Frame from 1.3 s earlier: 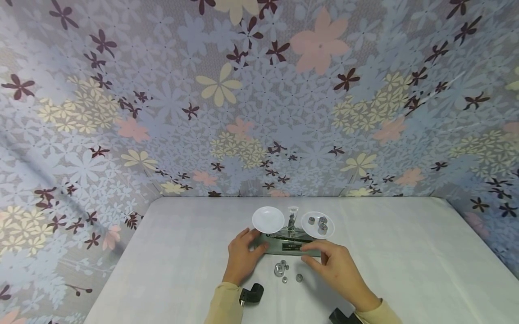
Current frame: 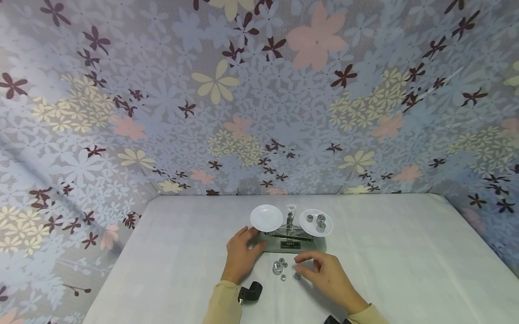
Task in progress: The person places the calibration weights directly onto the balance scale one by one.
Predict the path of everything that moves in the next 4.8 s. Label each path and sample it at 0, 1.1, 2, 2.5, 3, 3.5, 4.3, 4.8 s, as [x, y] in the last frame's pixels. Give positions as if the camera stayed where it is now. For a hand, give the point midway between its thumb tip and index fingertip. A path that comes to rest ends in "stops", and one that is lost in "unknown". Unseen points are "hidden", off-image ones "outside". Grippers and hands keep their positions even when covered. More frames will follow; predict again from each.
right hand: [302, 263] [301, 271] [301, 274] [301, 273] [302, 272] [302, 271] [303, 268] [302, 264]

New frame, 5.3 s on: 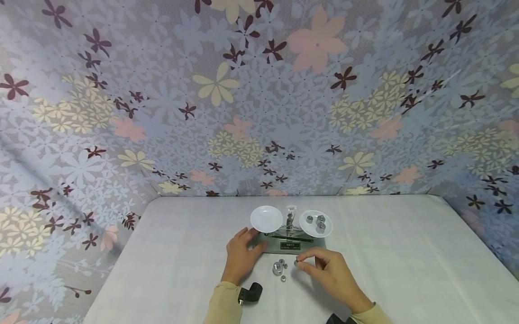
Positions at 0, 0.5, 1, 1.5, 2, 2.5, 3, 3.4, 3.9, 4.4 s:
small steel calibration weight: [297, 264] [298, 257] [306, 246] [309, 238] [309, 232] [308, 228] stops
right hand: [303, 259] [305, 254] [312, 244] [314, 235] [314, 230] [313, 228] [312, 224] stops

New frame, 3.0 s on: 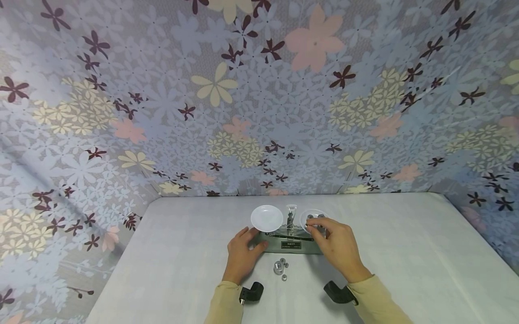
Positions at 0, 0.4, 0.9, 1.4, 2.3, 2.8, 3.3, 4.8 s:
right hand: [313, 223] [312, 223] [313, 221] [314, 220] [304, 232] [296, 243] [291, 250] [283, 264]

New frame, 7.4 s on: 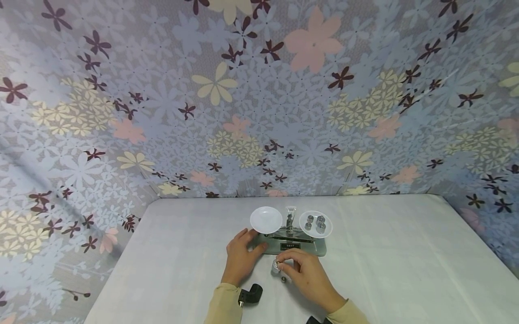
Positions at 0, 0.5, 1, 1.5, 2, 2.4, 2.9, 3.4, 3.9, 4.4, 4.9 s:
large steel calibration weight: [277, 266] [277, 261] [276, 253] [272, 242] [269, 230] [266, 223] [264, 217] [262, 215] stops
right hand: [282, 262] [283, 256] [281, 249] [278, 238] [276, 227] [273, 219] [271, 214] [268, 211] stops

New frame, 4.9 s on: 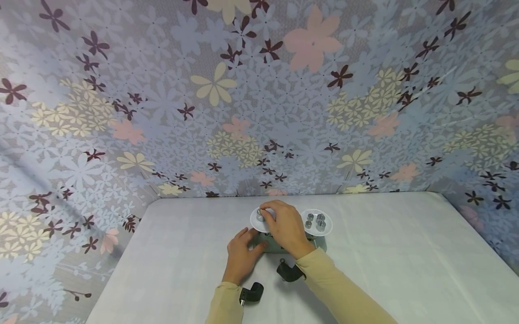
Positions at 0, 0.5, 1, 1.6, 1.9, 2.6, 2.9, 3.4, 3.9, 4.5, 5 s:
right hand: [267, 208] [269, 216] [277, 225] [280, 235] [281, 241] [283, 251] [282, 253] [284, 256] [284, 258] stops

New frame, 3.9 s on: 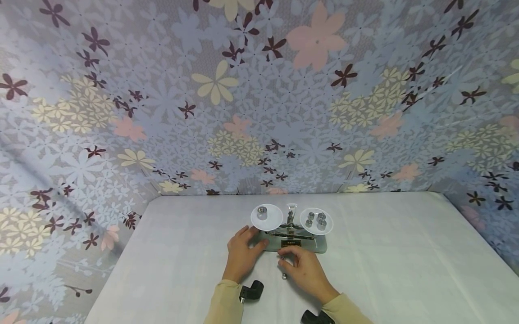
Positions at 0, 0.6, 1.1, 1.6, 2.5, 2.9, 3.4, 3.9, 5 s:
small steel calibration weight: [281, 262] [282, 261] [282, 260] [281, 260] [280, 259] [278, 258] [277, 255] [276, 248] [273, 228]
right hand: [285, 257] [287, 258] [286, 258] [286, 258] [285, 255] [283, 255] [282, 251] [281, 244] [278, 226]

